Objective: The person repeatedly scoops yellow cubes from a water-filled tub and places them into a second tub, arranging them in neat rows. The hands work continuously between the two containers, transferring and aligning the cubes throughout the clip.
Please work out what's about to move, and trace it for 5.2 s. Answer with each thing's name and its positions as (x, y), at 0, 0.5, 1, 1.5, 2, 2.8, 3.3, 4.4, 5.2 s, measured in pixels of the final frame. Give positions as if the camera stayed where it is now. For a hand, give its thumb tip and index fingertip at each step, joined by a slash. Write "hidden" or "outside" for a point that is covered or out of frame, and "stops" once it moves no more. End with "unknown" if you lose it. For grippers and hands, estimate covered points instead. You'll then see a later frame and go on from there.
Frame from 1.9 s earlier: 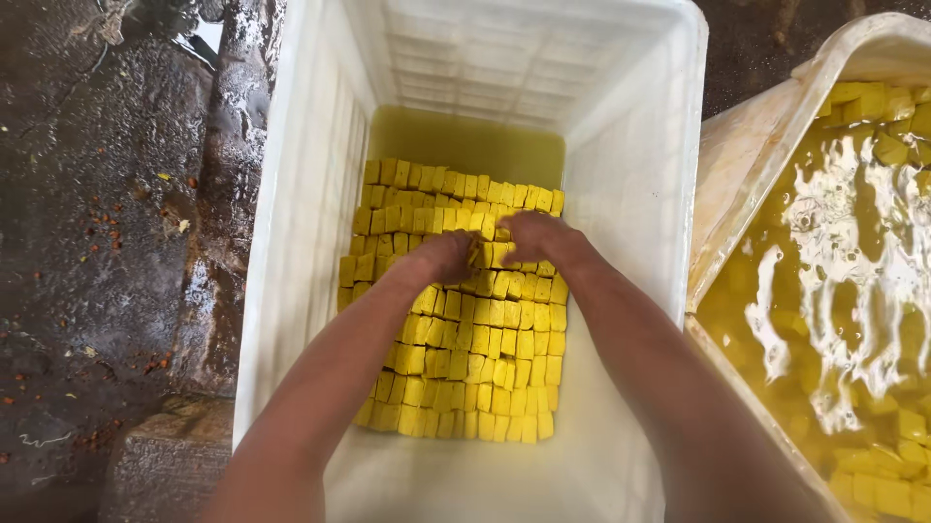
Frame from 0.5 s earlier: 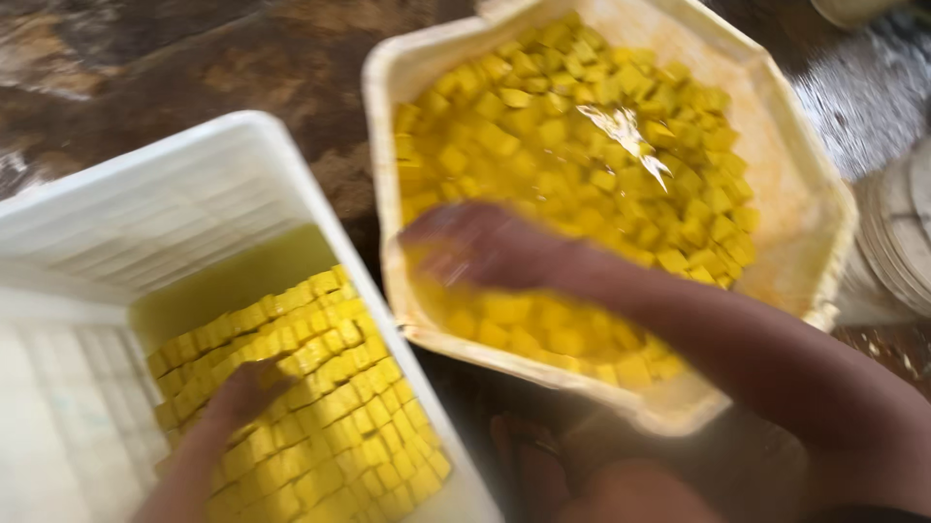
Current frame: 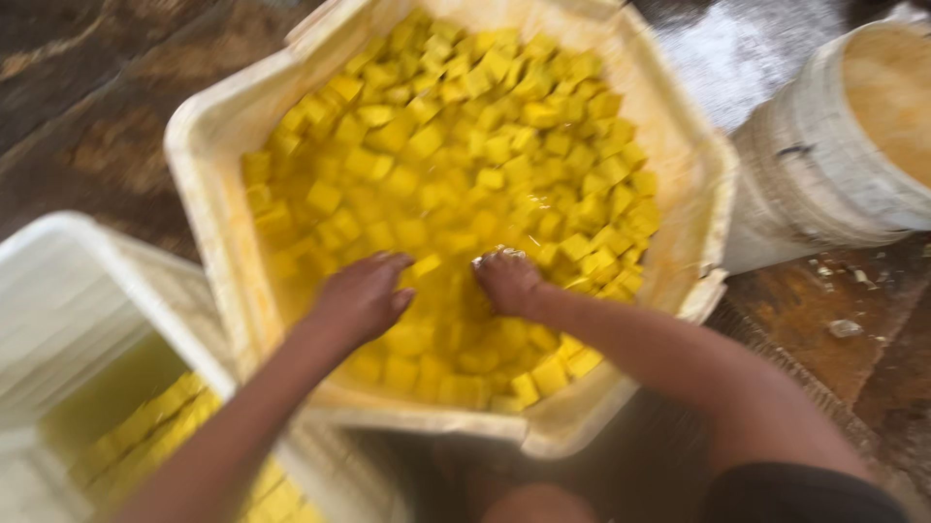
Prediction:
small bunch of yellow cubes: hidden (413, 298) (409, 373) (425, 390) (435, 386) (40, 284) outside (147, 504) (157, 514)
row of yellow cubes: hidden hidden (573, 208) (518, 194) (450, 226) (328, 253) (209, 280) (156, 486) (186, 478)
left hand: (406, 302)/(399, 269) (412, 310)/(412, 293) (406, 374)/(410, 348) (422, 405)/(435, 371) (438, 407)/(425, 374) outside/(56, 239) outside (133, 505)/(136, 495) (162, 476)/(134, 471)
right hand: (495, 311)/(485, 274) (594, 206)/(615, 189) (557, 214)/(586, 187) (514, 224)/(527, 186) (466, 246)/(454, 216) (476, 247)/(449, 222) (239, 343)/(209, 268) (167, 490)/outside (176, 515)/(140, 477)

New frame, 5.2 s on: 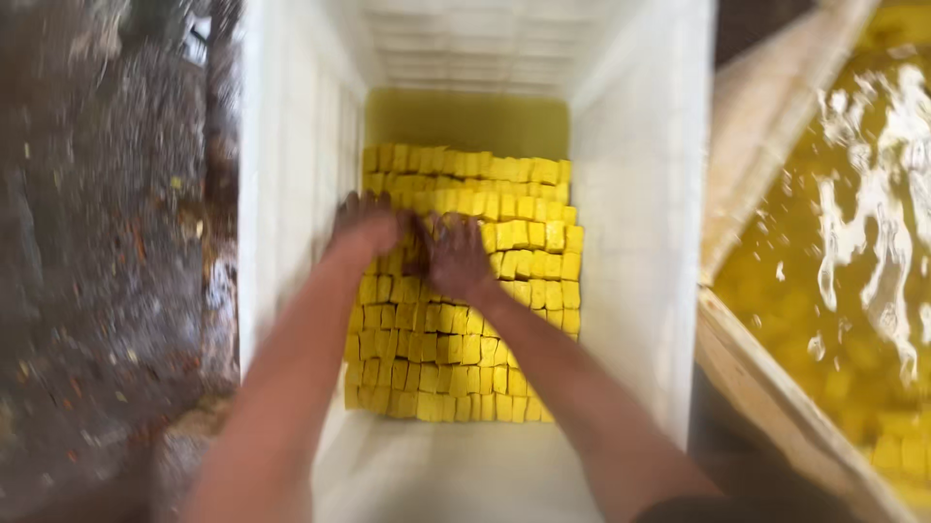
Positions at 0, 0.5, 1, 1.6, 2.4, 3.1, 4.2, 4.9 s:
small bunch of yellow cubes: hidden hidden hidden hidden hidden hidden (677, 209) (730, 200)
row of yellow cubes: hidden hidden hidden hidden outside (900, 154) outside outside
left hand: (409, 214)/(387, 189) (471, 246)/(445, 184) (557, 227)/(548, 168) (686, 161)/(697, 129) (631, 198)/(628, 182) (709, 202)/(710, 163) (674, 230)/(668, 184) (733, 221)/(729, 175)
right hand: (410, 255)/(407, 204) (594, 159)/(586, 102) (784, 302)/(788, 261) outside (920, 209)/outside (887, 174)/(902, 136) outside outside

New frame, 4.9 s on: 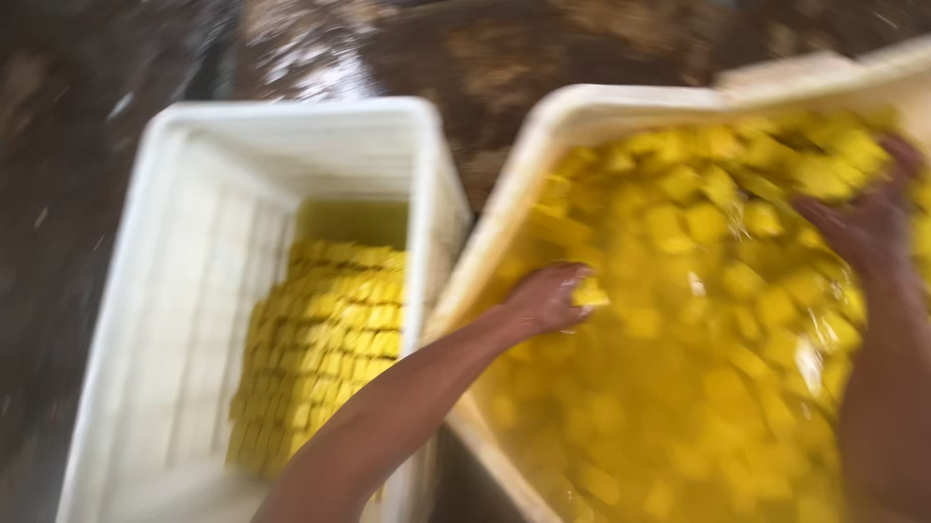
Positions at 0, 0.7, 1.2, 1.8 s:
small bunch of yellow cubes: (589, 293) (288, 209) (397, 262) (425, 272)
row of yellow cubes: (844, 166) (608, 62) (443, 275) (447, 282)
left hand: (590, 313)/(590, 270) (297, 214)/(277, 193) (403, 267)/(390, 239) (431, 283)/(432, 259)
right hand: (789, 195)/(860, 150) (561, 121)/(609, 57) (464, 288)/(434, 267) (463, 283)/(434, 271)

